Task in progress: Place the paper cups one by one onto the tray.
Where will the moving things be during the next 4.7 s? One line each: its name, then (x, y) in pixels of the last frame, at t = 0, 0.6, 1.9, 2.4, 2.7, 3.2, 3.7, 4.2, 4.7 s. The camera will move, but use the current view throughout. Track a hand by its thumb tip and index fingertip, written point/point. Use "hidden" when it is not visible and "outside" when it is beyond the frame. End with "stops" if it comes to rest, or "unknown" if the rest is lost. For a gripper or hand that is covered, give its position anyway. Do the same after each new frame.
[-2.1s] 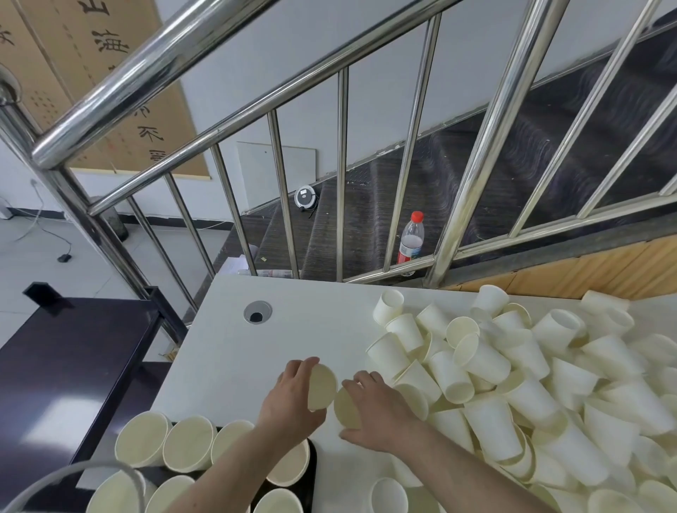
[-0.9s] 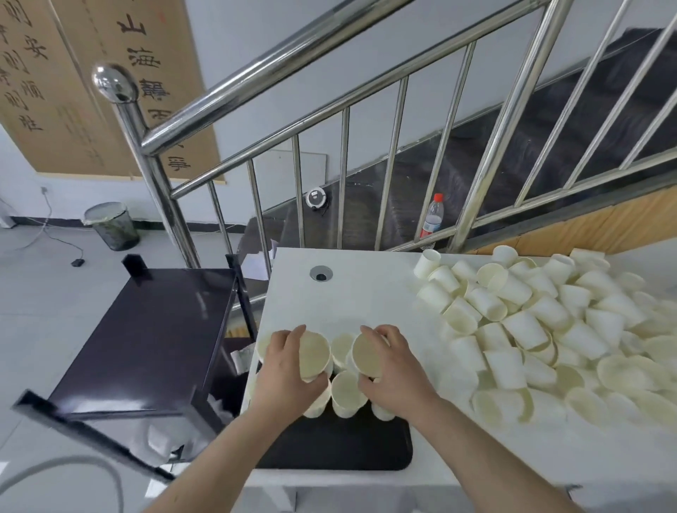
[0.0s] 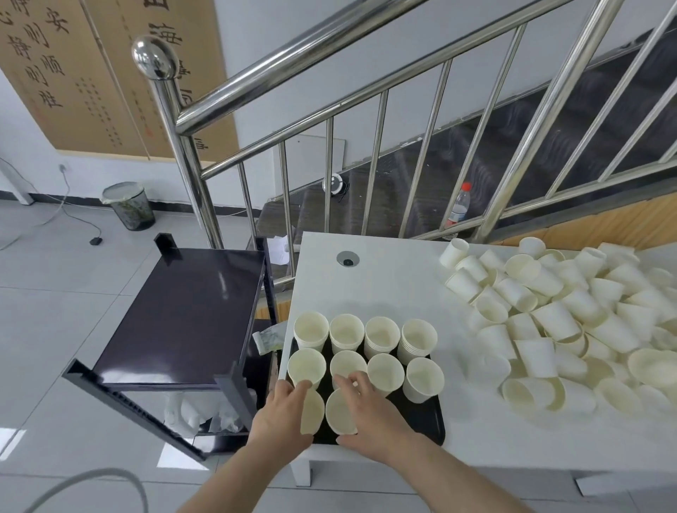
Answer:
white paper cup: (462, 285) (462, 285) (462, 285) (462, 285) (463, 285) (459, 282) (443, 288) stops
white paper cup: (487, 300) (487, 300) (487, 300) (487, 300) (487, 300) (487, 300) (484, 299) (475, 287) (475, 288)
left hand: (315, 429)/(312, 379) (327, 415)/(311, 364) (505, 330)/(490, 303) (468, 289)/(458, 278) (462, 279)/(449, 270) (460, 274)/(457, 278) (454, 289)/(446, 278) (458, 291)/(447, 271) (457, 292)/(444, 266)
right hand: (340, 432)/(333, 374) (344, 430)/(345, 373) (533, 331)/(529, 304) (488, 302)/(485, 281) (489, 290)/(489, 271) (486, 284)/(484, 269) (488, 289)/(480, 287) (482, 280)/(479, 282) (476, 288)/(478, 280)

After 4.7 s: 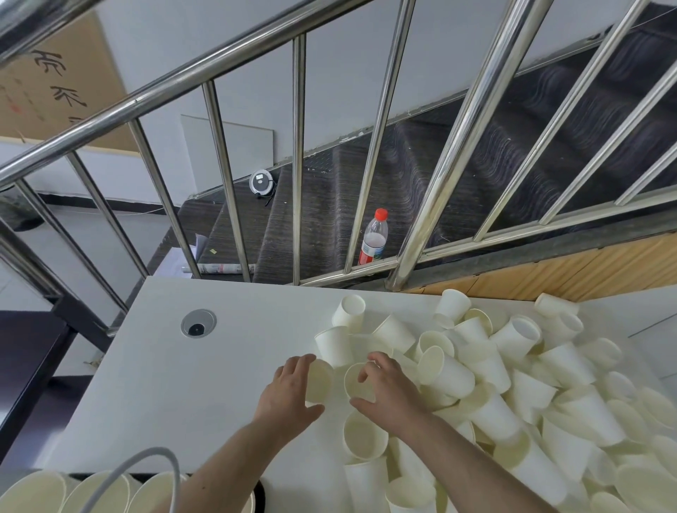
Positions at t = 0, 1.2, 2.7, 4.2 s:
white paper cup: (317, 382) (299, 415) outside outside
white paper cup: (360, 382) (365, 407) outside outside
left hand: (323, 399)/(314, 352) (310, 435)/(290, 373) outside outside
right hand: (351, 393)/(360, 373) (353, 427)/(357, 371) outside outside

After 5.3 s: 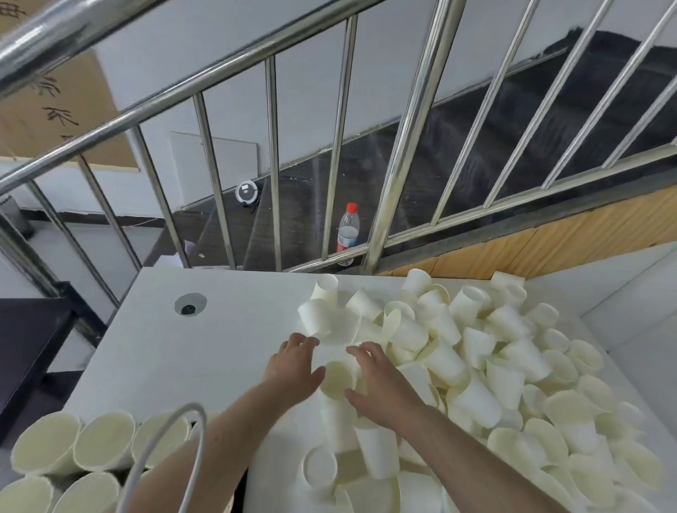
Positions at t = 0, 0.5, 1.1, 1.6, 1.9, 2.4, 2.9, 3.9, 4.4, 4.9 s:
white paper cup: (315, 317) (315, 313) (293, 315) (286, 327) (282, 332) (284, 324) (305, 313) (286, 330) (283, 337) (201, 448)
white paper cup: (325, 290) (325, 290) (325, 290) (321, 292) (319, 299) (314, 305) (333, 309) (321, 335) (330, 337) (279, 412)
left hand: (324, 364)/(316, 336) (320, 318)/(304, 294) (296, 326)/(291, 321) (288, 337)/(278, 303) (290, 343)/(277, 306) (306, 321)/(281, 291) (315, 325)/(303, 285) (283, 339)/(282, 308) (285, 353)/(279, 311) (212, 462)/(189, 396)
right hand: (345, 386)/(347, 344) (339, 343)/(340, 314) (328, 330)/(327, 305) (329, 299)/(319, 277) (321, 301)/(317, 284) (322, 285)/(325, 282) (320, 288)/(320, 296) (319, 341)/(314, 311) (324, 353)/(320, 312) (272, 456)/(265, 391)

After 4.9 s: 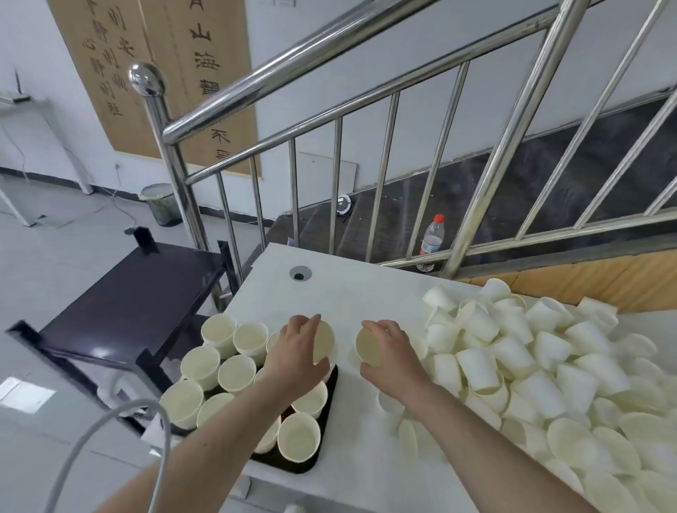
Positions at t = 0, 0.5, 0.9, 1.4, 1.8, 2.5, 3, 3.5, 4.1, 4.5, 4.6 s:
white paper cup: (320, 342) (231, 337) (207, 350) (211, 361) (212, 364) (202, 364) stops
white paper cup: (368, 345) (274, 353) (240, 359) (236, 371) stops
white paper cup: (410, 348) (410, 348) (410, 348) (410, 348) (410, 348) (410, 348) (410, 348) (416, 348) (401, 333) stops
white paper cup: (477, 322) (477, 322) (477, 322) (477, 322) (477, 322) (477, 322) (477, 322) (477, 322) (467, 316) (462, 316) (459, 313)
left hand: (326, 352)/(316, 308) (232, 348)/(223, 307) (201, 357)/(202, 319) (206, 369)/(205, 332) (206, 368)/(207, 339) (324, 363)/(327, 339) (406, 374)/(406, 349) (423, 355)/(418, 326) (408, 335)/(404, 313) stops
right hand: (364, 363)/(363, 321) (264, 369)/(269, 325) (225, 370)/(236, 329) (224, 380)/(234, 344) (227, 381)/(234, 350) (350, 380)/(354, 348) (433, 387)/(437, 357) (444, 348)/(447, 326) (462, 320)/(468, 289) (458, 320)/(459, 291) (455, 316)/(458, 288)

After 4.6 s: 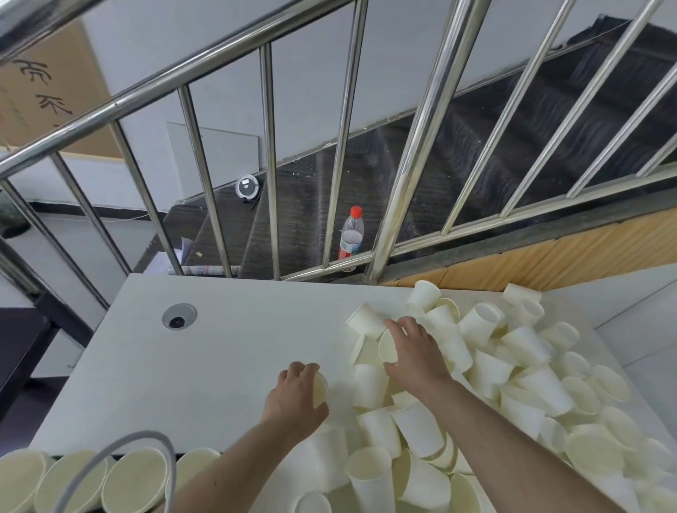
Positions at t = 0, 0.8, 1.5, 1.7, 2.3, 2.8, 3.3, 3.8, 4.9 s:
white paper cup: (316, 388) (313, 388) (304, 452) (288, 504) outside outside outside outside outside
white paper cup: (390, 346) (361, 367) (364, 437) (348, 478) outside outside outside outside outside
left hand: (325, 398)/(317, 362) (314, 407)/(317, 363) (314, 477)/(299, 414) outside/(283, 460) outside outside/(104, 505) outside/(125, 509) outside/(136, 512) outside
right hand: (385, 359)/(385, 318) (356, 387)/(352, 337) (361, 471)/(353, 405) outside/(335, 444) outside outside outside outside outside

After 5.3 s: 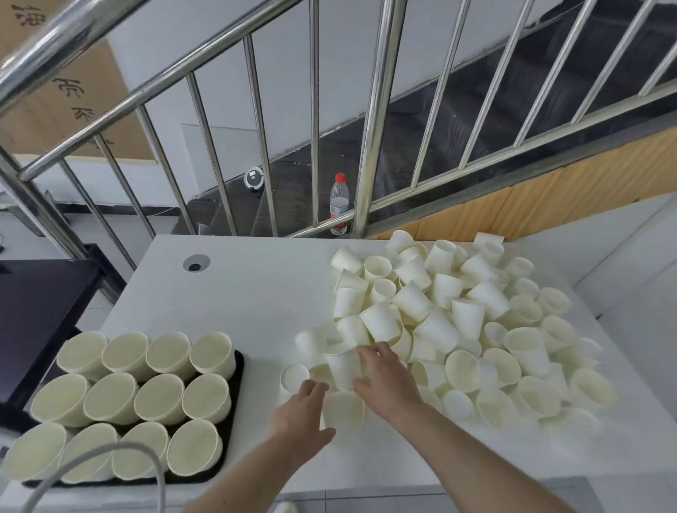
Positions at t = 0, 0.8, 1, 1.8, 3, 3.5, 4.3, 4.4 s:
white paper cup: (343, 409) (343, 409) (343, 409) (340, 408) (307, 423) (318, 416) (267, 417) (242, 418)
white paper cup: hidden hidden hidden (367, 404) (355, 411) (352, 409) (315, 408) (291, 410)
left hand: (335, 423)/(327, 382) (332, 422)/(329, 387) (333, 422)/(329, 388) (333, 422)/(330, 389) (314, 437)/(312, 393) (324, 429)/(326, 382) (275, 432)/(270, 379) (249, 431)/(244, 377)
right hand: (354, 373)/(357, 344) (339, 363)/(346, 353) (341, 362)/(349, 360) (348, 410)/(353, 375) (357, 429)/(350, 382) (347, 425)/(344, 378) (314, 427)/(297, 380) (290, 431)/(272, 383)

